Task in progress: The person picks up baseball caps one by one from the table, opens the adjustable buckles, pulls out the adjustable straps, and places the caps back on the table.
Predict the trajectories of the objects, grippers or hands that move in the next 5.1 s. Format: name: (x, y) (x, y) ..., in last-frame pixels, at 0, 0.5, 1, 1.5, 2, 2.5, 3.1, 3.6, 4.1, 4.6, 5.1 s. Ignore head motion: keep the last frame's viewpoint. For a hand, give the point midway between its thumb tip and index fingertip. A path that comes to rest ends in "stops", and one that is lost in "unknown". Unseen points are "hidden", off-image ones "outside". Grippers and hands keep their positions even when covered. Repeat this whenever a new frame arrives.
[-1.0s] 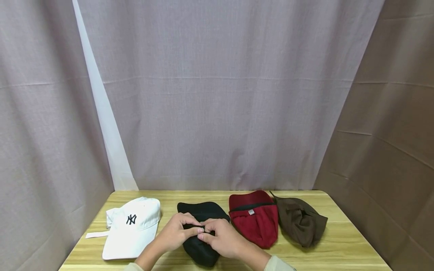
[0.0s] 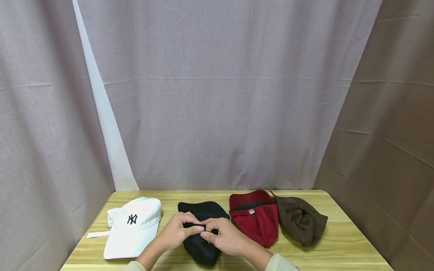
right hand: (212, 237) (211, 239) (212, 238) (213, 238) (211, 239) (211, 238) (212, 239) (211, 233) (210, 220) (212, 227) (213, 228)

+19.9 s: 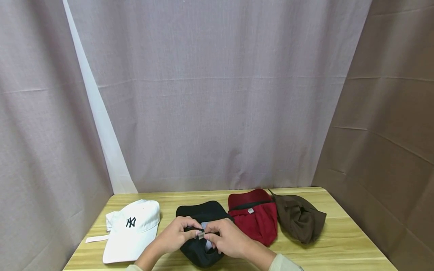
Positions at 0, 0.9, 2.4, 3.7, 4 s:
black baseball cap: (203, 232) (204, 232) (204, 233) (205, 233) (206, 223)
left hand: (210, 231) (209, 230) (208, 230) (190, 219) (190, 216)
right hand: (212, 238) (212, 234) (212, 235) (223, 226) (237, 206)

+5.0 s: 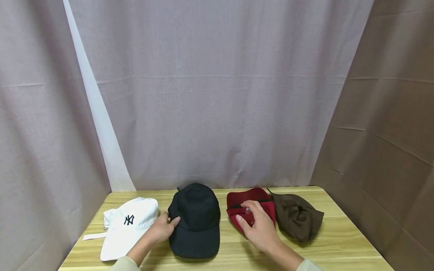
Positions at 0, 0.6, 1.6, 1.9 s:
right hand: (245, 209) (254, 214) (254, 218) (254, 217)

